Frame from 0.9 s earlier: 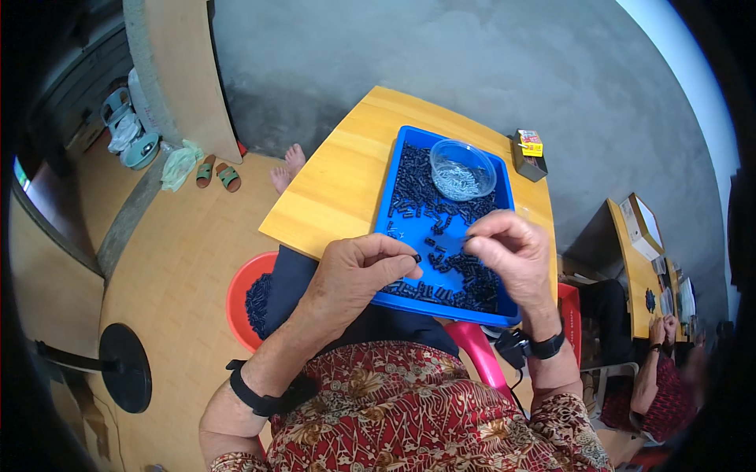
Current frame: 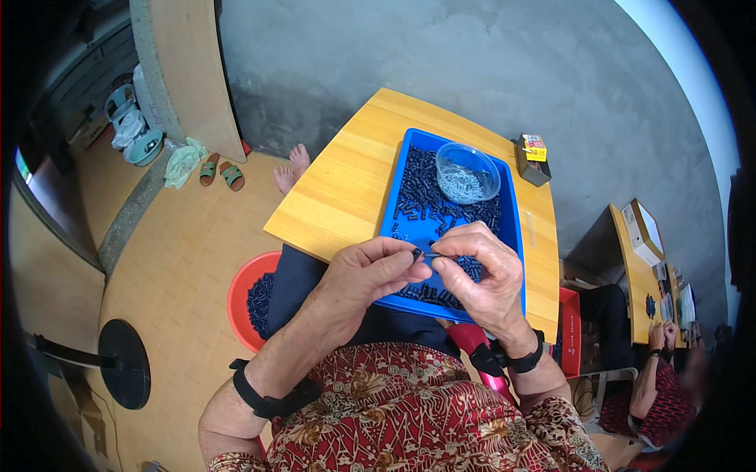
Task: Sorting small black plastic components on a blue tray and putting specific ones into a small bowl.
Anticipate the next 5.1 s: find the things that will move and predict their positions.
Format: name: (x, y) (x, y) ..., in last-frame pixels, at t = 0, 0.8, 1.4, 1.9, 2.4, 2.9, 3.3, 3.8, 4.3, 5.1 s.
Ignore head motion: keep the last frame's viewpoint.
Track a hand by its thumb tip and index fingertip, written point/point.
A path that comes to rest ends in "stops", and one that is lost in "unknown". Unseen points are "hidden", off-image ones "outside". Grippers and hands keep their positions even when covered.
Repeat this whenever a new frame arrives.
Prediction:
small black plastic component: (417, 254) (424, 268) (428, 270) (424, 266) (413, 259) (406, 247) (409, 247) (415, 249) (423, 254) (421, 258)
small thin metal pin: (432, 255) (437, 257) hidden hidden hidden (415, 257) (413, 254) (429, 246) (431, 250) hidden
left hand: (406, 253)/(417, 252) (419, 276)/(421, 265) (417, 271)/(419, 263) (414, 267)/(420, 257) (404, 254)/(402, 242) (406, 257)/(401, 241) (406, 257)/(401, 243) (406, 253)/(409, 247) (414, 261)/(414, 251) (413, 264)/(415, 254)
right hand: (439, 263)/(441, 251) (445, 259)/(446, 245) (436, 274)/(433, 263) (435, 267)/(435, 253) (427, 268)/(427, 262) (423, 267)/(428, 257) (418, 262)/(423, 256) (436, 250)/(442, 245) (438, 255)/(444, 249) (427, 264)/(436, 257)

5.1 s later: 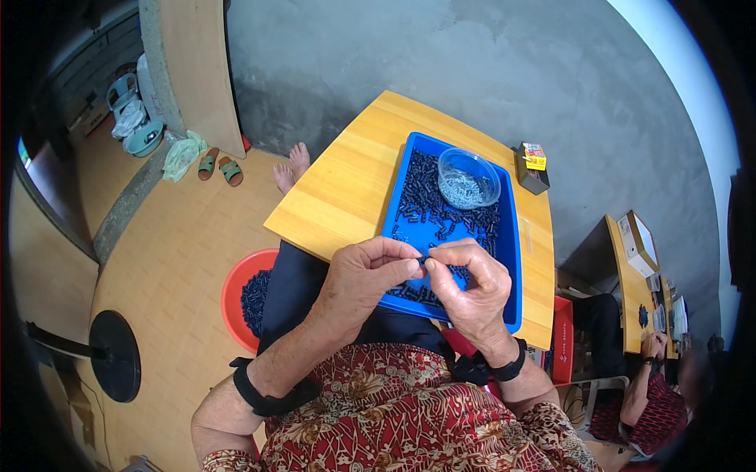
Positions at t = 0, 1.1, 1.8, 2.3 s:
right hand: (428, 266)/(438, 259) (424, 268)/(432, 244) stops

